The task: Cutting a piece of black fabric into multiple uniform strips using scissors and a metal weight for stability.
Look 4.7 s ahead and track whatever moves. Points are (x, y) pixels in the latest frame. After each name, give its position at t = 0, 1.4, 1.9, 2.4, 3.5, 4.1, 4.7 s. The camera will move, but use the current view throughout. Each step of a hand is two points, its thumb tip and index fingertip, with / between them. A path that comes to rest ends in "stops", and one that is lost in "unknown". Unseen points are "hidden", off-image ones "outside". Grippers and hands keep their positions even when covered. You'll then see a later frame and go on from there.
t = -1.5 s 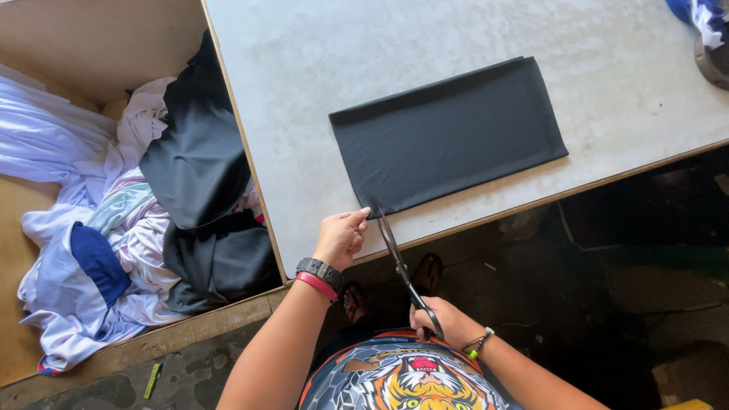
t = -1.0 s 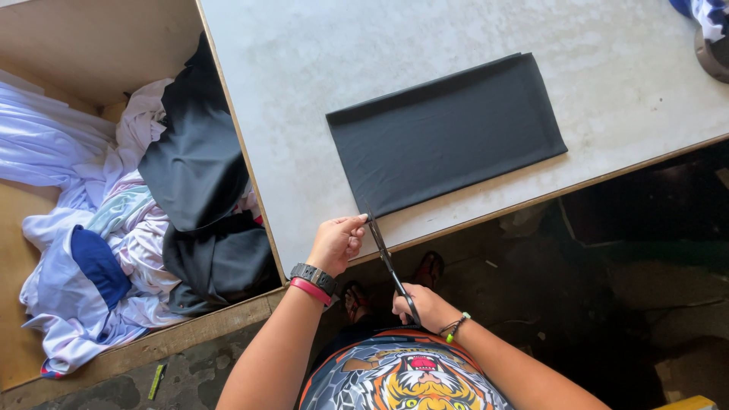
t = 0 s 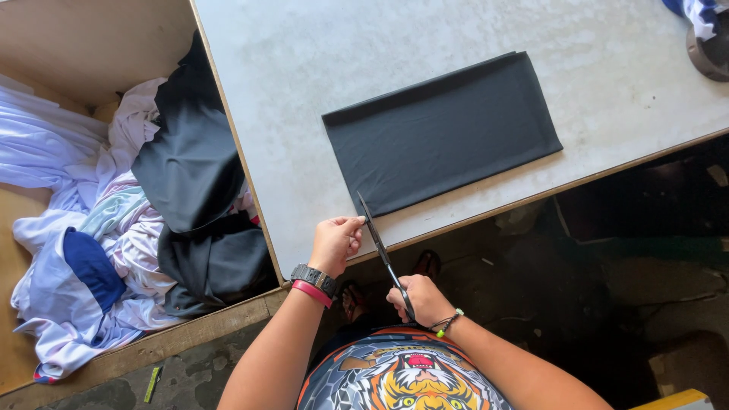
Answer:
black-handled tailor scissors: (382, 249) (372, 218) (367, 207) (362, 192) (354, 175) (375, 209) (421, 233)
left hand: (362, 219)/(364, 223) (363, 223)/(365, 226) (363, 223)/(366, 227) (363, 223)/(366, 227) (365, 225)/(367, 228) (343, 206)/(340, 207) (337, 155)/(329, 119)
right hand: (385, 299)/(395, 308) (377, 265)/(387, 273) (373, 251)/(382, 259) (365, 236)/(375, 245) (358, 217)/(369, 229) (384, 252)/(389, 265) (425, 279)/(431, 290)

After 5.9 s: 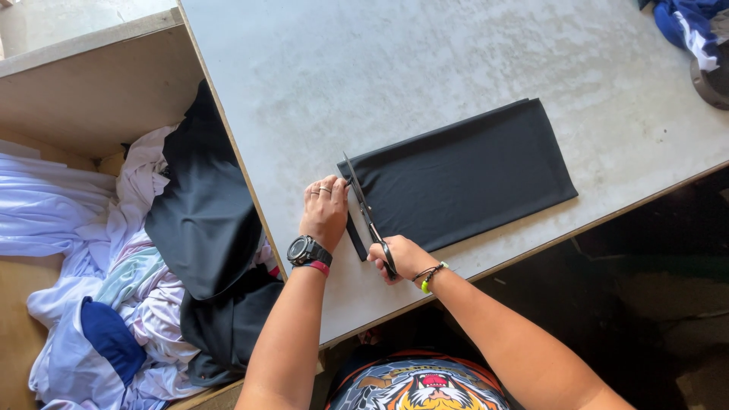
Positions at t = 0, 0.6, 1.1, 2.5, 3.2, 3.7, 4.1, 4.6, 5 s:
black-handled tailor scissors: (366, 210) (364, 209) (363, 210) (490, 227) (580, 169) (609, 138) stops
round metal weight: (714, 80) (714, 80) (714, 80) (714, 80) (714, 80) (726, 74) (714, 84) (687, 137) (558, 142)
thin black fabric offcut: (349, 216) (349, 216) (348, 217) (331, 250) hidden hidden hidden hidden hidden
left hand: (348, 185)/(343, 181) (349, 185)/(343, 181) (348, 186)/(343, 182) (332, 266)/(332, 267) (415, 297)/(391, 265) (449, 297)/(420, 266) (442, 300)/(408, 275) (437, 311)/(403, 287) (436, 302)/(402, 282)
right hand: (366, 255)/(373, 265) (367, 253)/(372, 261) (368, 255)/(372, 262) (480, 274)/(492, 288) (554, 202)/(573, 199) (710, 82)/(723, 67) (720, 83)/(721, 80) (685, 140)/(693, 137) (573, 145)/(563, 150)

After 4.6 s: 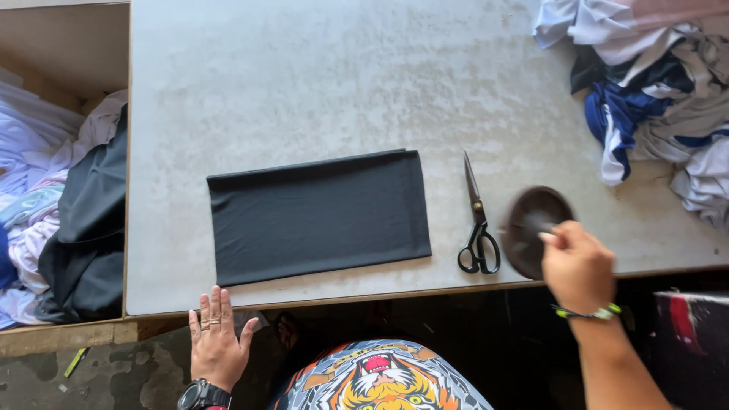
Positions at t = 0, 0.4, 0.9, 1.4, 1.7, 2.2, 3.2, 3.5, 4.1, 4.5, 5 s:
black-handled tailor scissors: (478, 212) (478, 212) (484, 211) (470, 303) (331, 361) (270, 365) (260, 343) (263, 351) (255, 322) stops
round metal weight: (539, 232) (417, 200) (423, 197) stops
left hand: (255, 326)/(223, 291) (261, 317)/(234, 287) (273, 307)/(242, 275) (164, 280)/(201, 274) (178, 266)/(208, 273) (178, 255)/(225, 272) (235, 292)/(233, 284) (221, 283)/(226, 278) (213, 279)/(221, 273) (190, 250)/(226, 267) (193, 249)/(227, 270)
right hand: (551, 236)/(556, 236) (442, 208)/(427, 209) (478, 255)/(492, 240) (457, 333)/(462, 340) outside outside (248, 397)/(253, 406) (252, 407)/outside (241, 373)/(249, 380) (242, 381)/(249, 386) (243, 379)/(248, 386)

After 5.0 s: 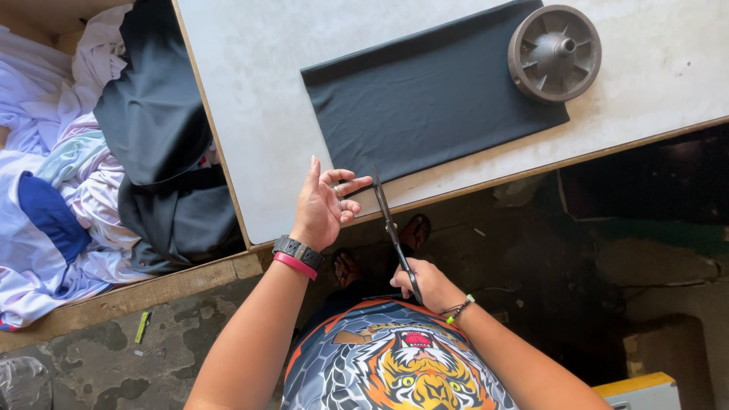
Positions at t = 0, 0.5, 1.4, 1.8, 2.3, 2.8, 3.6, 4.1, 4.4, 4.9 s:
black-handled tailor scissors: (392, 229) (388, 223) (387, 218) (381, 202) (378, 192) (372, 175) (359, 139) (353, 121) stops
left hand: (313, 157)/(349, 176) (316, 157)/(350, 174) (356, 196)/(354, 191) (355, 197)/(354, 192) (354, 198)/(354, 193) (352, 198)/(353, 194) (352, 200)/(355, 195) stops
right hand: (394, 281)/(395, 288) (390, 274)/(393, 282) (389, 269)/(396, 281) (381, 253)/(388, 266) (378, 242)/(384, 255) (373, 225)/(380, 237) (359, 186)/(368, 199) (352, 169)/(362, 184) stops

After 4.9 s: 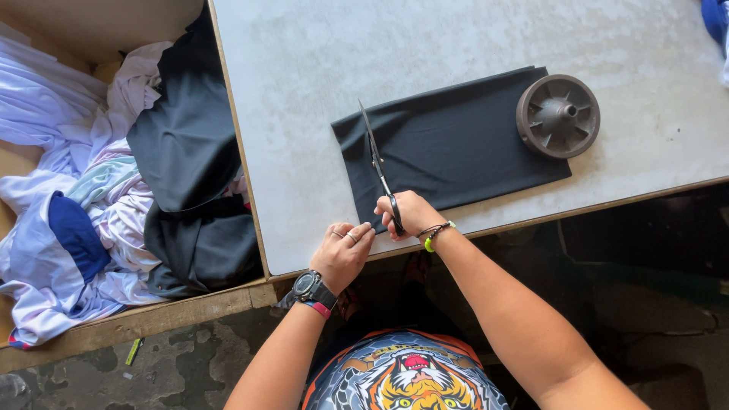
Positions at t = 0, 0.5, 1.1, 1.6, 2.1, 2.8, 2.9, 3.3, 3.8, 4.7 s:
black-handled tailor scissors: (377, 163) (376, 160) (377, 166) (475, 251) (494, 264) (479, 273) (479, 274) (472, 273) (466, 275) (459, 285)
large folded black fabric: (451, 148) (451, 146) (467, 142) stops
left hand: (370, 240)/(374, 233) (371, 240)/(375, 232) (374, 239)/(367, 239) (391, 213)/(399, 202) (455, 218)/(445, 182) (456, 219)/(457, 185) (456, 218)/(457, 185) (448, 214)/(450, 181) (430, 202)/(422, 168) (381, 196)/(405, 206)
right hand: (373, 207)/(380, 221) (373, 207)/(379, 219) (380, 208)/(383, 217) (511, 307)/(501, 316) (541, 323)/(531, 336) (506, 344)/(496, 339) (502, 347)/(491, 337) (484, 343)/(476, 335) (478, 344)/(476, 339) (466, 334)/(473, 336)

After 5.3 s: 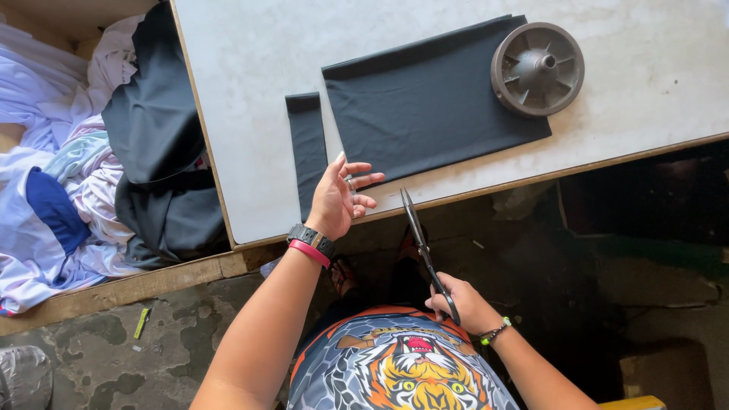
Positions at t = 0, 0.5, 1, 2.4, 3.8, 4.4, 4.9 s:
black-handled tailor scissors: (424, 251) (403, 226) (406, 231) (398, 220) (387, 184) (382, 160) (379, 140)
left hand: (341, 154)/(369, 169) (342, 151)/(367, 166) (375, 192)/(369, 183) (363, 180)/(358, 192) (364, 185)/(363, 194) stops
right hand: (429, 301)/(435, 302) (404, 278)/(411, 279) (409, 283)/(414, 284) (395, 263)/(403, 265) (388, 232)/(395, 238) (383, 207)/(391, 215) (380, 185)/(388, 193)

